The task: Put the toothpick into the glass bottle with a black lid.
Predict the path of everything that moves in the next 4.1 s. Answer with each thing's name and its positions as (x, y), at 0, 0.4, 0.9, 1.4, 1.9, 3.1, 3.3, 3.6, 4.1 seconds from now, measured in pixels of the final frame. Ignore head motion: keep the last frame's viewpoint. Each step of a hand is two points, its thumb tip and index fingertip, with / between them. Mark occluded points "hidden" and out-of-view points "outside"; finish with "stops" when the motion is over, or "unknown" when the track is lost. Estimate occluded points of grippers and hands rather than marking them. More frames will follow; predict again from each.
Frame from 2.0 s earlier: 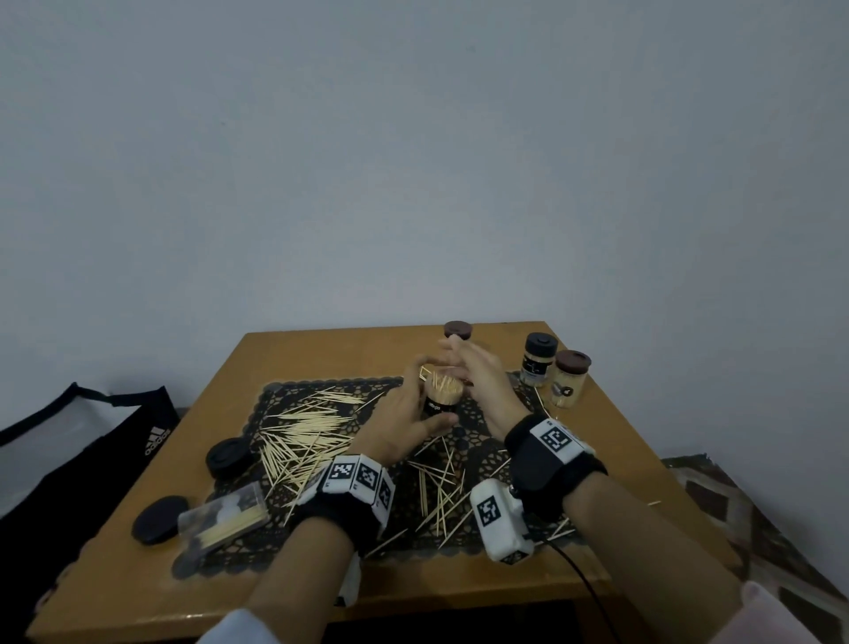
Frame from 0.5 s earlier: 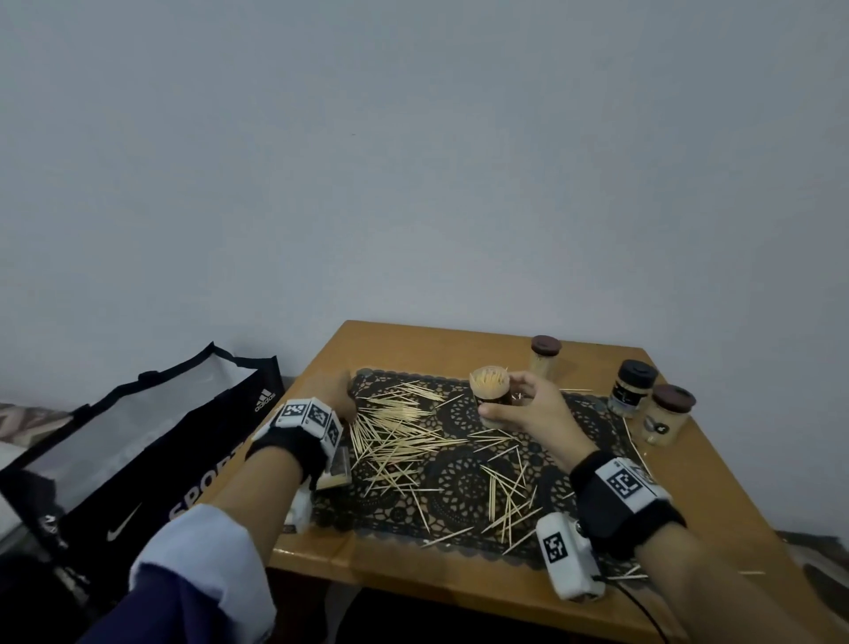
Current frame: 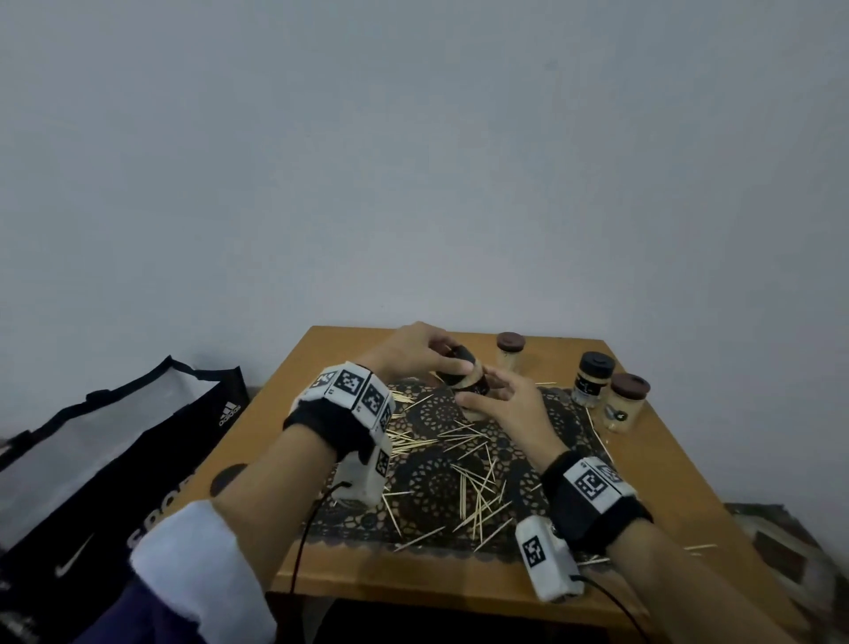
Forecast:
glass toothpick bottle with black label: (471, 392) (482, 394) (488, 397) (492, 394) (499, 395) (503, 392) (502, 387) (499, 394) (495, 410)
round black lid: (458, 364) (469, 368) (476, 368) (480, 368) (488, 374) (489, 371) (491, 364) (486, 370) (487, 384)
left hand: (468, 368)/(464, 358) (477, 374)/(478, 359) (489, 375)/(482, 360) (486, 375)/(488, 353) (481, 390)/(501, 358) (501, 376)/(498, 360) (495, 390)/(514, 361) (502, 382)/(493, 369) (487, 396)/(498, 364)
right hand: (459, 398)/(465, 366) (469, 401)/(473, 389) (476, 398)/(476, 388) (470, 412)/(481, 385) (480, 412)/(497, 375) (484, 403)/(498, 370) (482, 401)/(495, 369) (478, 403)/(489, 377) (483, 421)/(487, 379)

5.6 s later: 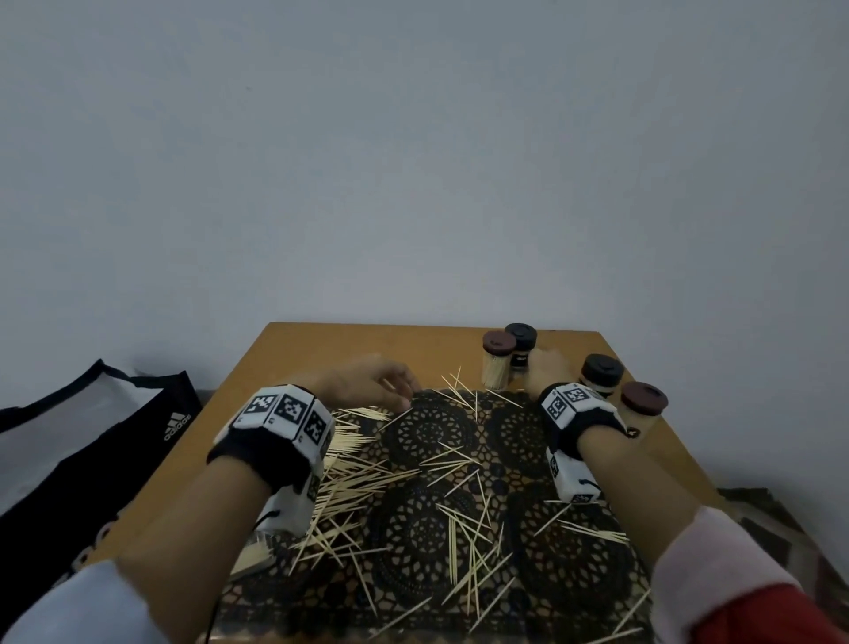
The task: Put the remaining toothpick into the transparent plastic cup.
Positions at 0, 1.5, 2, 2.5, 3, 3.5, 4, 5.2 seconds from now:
transparent plastic cup: (252, 558) (299, 429) (334, 434) (344, 427) (241, 412) (251, 411) stops
bunch of wooden toothpicks: (345, 471) (345, 471) (345, 471) (345, 471) (345, 471) (345, 471) (317, 494) (299, 465)
left hand: (403, 405)/(413, 393) (341, 438)/(328, 393) (364, 444)/(356, 402) (363, 435)/(365, 388) (278, 408)/(261, 373) (280, 418)/(265, 381) (283, 414)/(269, 378) (289, 416)/(270, 383)
right hand: (535, 373)/(535, 378) (502, 397)/(501, 396) (494, 410)/(493, 409) (404, 396)/(403, 399) (322, 428)/(335, 399) (337, 418)/(344, 427) (261, 497)/(325, 440) (323, 462)/(317, 445)

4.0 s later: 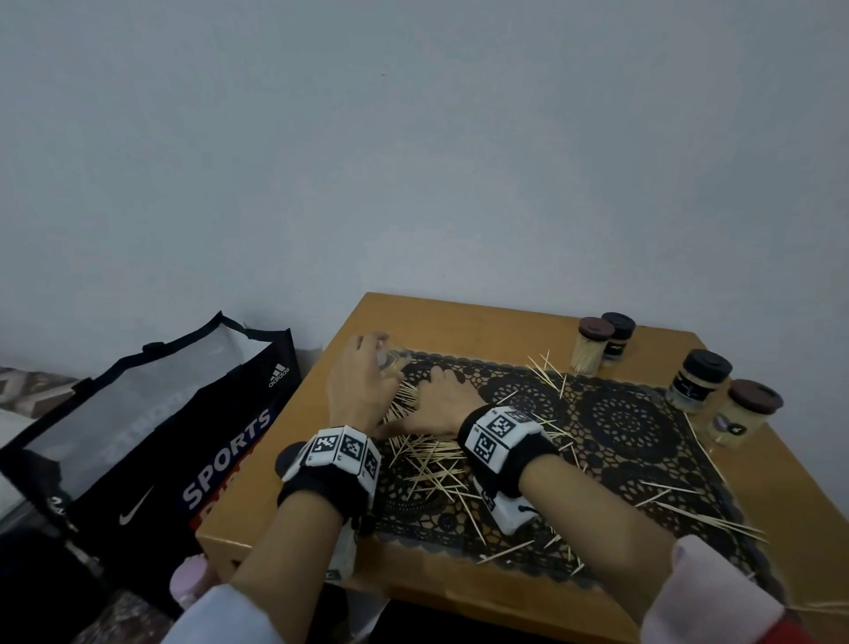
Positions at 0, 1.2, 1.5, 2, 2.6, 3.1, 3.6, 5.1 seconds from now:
transparent plastic cup: (390, 360) (391, 361) (392, 363) (397, 365) (423, 373) (425, 376) (432, 376) (432, 380)
bunch of wooden toothpicks: (422, 442) (408, 414) (405, 417) (431, 386) (450, 369) (441, 369) (439, 366) (445, 378)
left hand: (398, 369)/(387, 336) (403, 371)/(387, 340) (406, 375)/(390, 344) (407, 379)/(400, 343) (437, 399)/(436, 354) (437, 399)/(438, 356) (441, 395)/(433, 349) (446, 391)/(438, 351)
right hand: (380, 435)/(426, 398) (430, 415)/(423, 401) (433, 410)/(424, 405) (467, 392)/(449, 383) (475, 375)/(469, 369) (455, 369)/(452, 359) (449, 367)/(447, 361) (463, 370)/(456, 367)

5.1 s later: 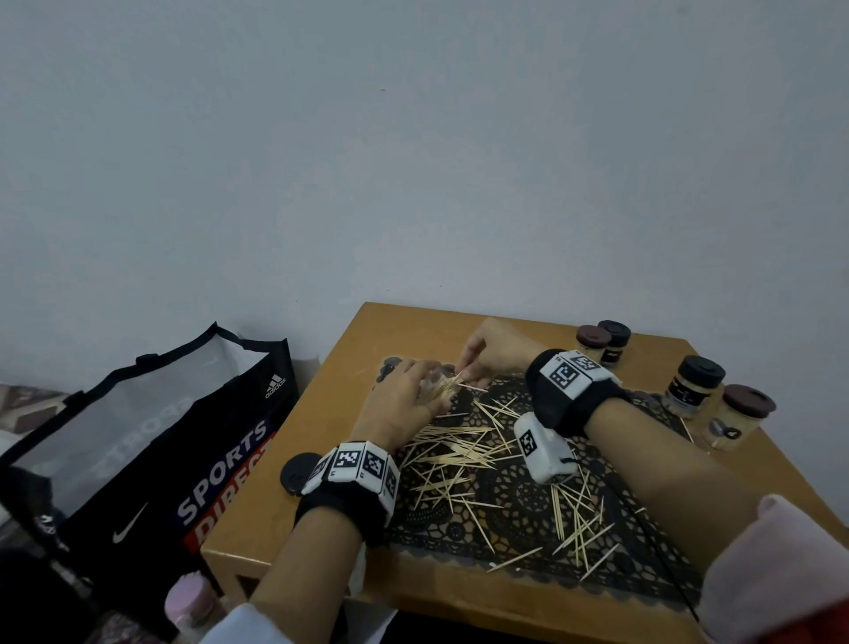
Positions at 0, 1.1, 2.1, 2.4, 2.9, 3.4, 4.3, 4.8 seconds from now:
transparent plastic cup: (435, 389) (442, 386) (438, 383) (439, 384) (436, 385) (436, 387) (452, 396) (450, 394)
bunch of wooden toothpicks: (448, 386) (448, 394) (442, 390) (444, 390) (442, 392) (441, 394) (454, 404) (458, 401)
bunch of wooden toothpicks: (454, 450) (454, 450) (454, 450) (450, 446) (456, 444) (467, 432) (486, 395) (478, 399)
left hand: (450, 399)/(440, 360) (451, 405)/(443, 360) (442, 402)/(432, 365) (440, 404)/(430, 366) (441, 407)/(431, 370) (437, 408)/(430, 368) (449, 416)/(449, 375) (456, 419)/(448, 378)
right hand: (466, 378)/(459, 375) (453, 369)/(454, 372) (457, 477)/(451, 398) (456, 449)/(442, 409) (470, 448)/(463, 424) (479, 413)/(483, 415) (481, 382)/(479, 388) (486, 391)/(454, 377)

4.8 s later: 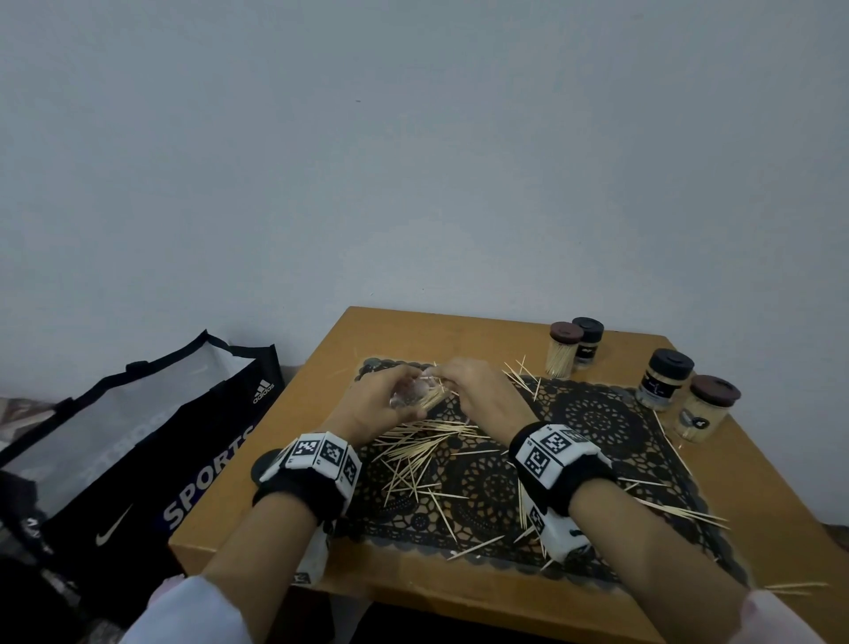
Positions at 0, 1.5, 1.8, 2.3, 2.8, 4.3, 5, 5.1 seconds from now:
transparent plastic cup: (422, 390) (421, 391) (399, 368) (399, 374) (400, 381) (427, 389) (387, 346) (389, 344)
bunch of wooden toothpicks: (430, 397) (429, 396) (407, 369) (404, 377) (404, 386) (433, 394) (387, 343) (390, 343)
bunch of wooden toothpicks: (419, 444) (419, 444) (419, 444) (403, 439) (405, 432) (437, 388) hidden hidden
left hand: (427, 414)/(421, 375) (425, 410)/(423, 373) (404, 387)/(394, 354) (406, 392)/(393, 360) (404, 400)/(394, 367) (426, 409)/(421, 376) (397, 355)/(377, 335) (395, 360)/(376, 335)
right hand: (456, 385)/(424, 373) (441, 372)/(432, 370) (416, 459)/(417, 401) (413, 452)/(414, 426) (425, 424)/(429, 424) (448, 374)/(428, 364) (430, 446)/(431, 409) (436, 442)/(433, 418)

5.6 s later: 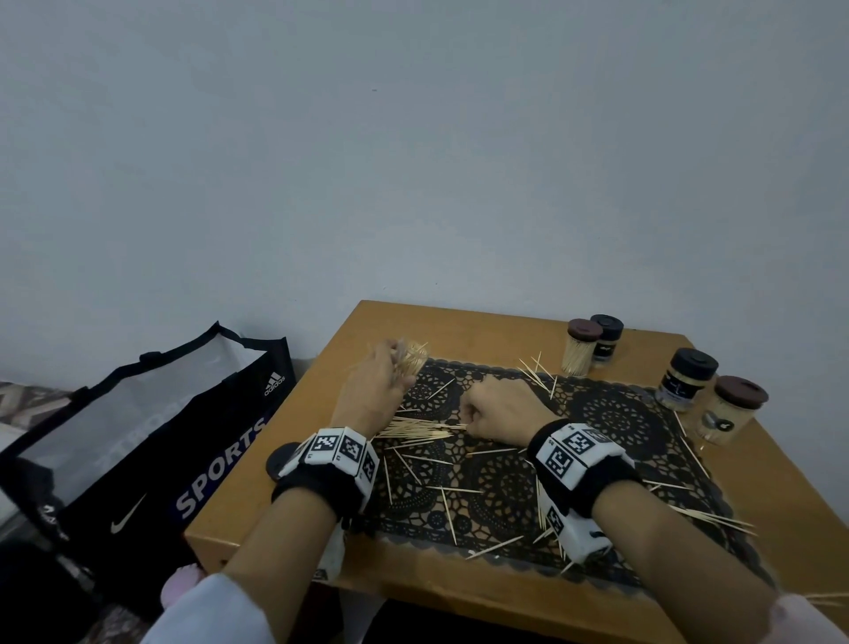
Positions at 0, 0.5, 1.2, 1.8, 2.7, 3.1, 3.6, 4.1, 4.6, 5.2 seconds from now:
transparent plastic cup: (409, 361) (424, 374) (419, 361) (417, 361) (445, 386) (445, 393) (428, 372) (429, 375) (431, 380) (431, 382)
bunch of wooden toothpicks: (411, 361) (427, 374) (423, 358) (420, 356) (449, 388) (449, 395) (431, 369) (433, 372) (434, 375) (435, 379)
left hand: (416, 376)/(400, 344) (427, 394)/(423, 357) (428, 370)/(414, 350) (429, 368)/(407, 343) (443, 409)/(444, 371) (450, 413)/(448, 375) (436, 384)/(421, 361) (439, 384)/(420, 358) (439, 388)/(420, 363) (440, 392)/(422, 367)
right hand: (469, 419)/(468, 423) (470, 363)/(465, 360) (480, 374)/(474, 353) (498, 402)/(495, 406) (468, 383)/(465, 379) (457, 383)/(453, 381) (503, 368)/(505, 345) (515, 378)/(531, 375) (532, 369)/(527, 372) (538, 377)/(538, 377)

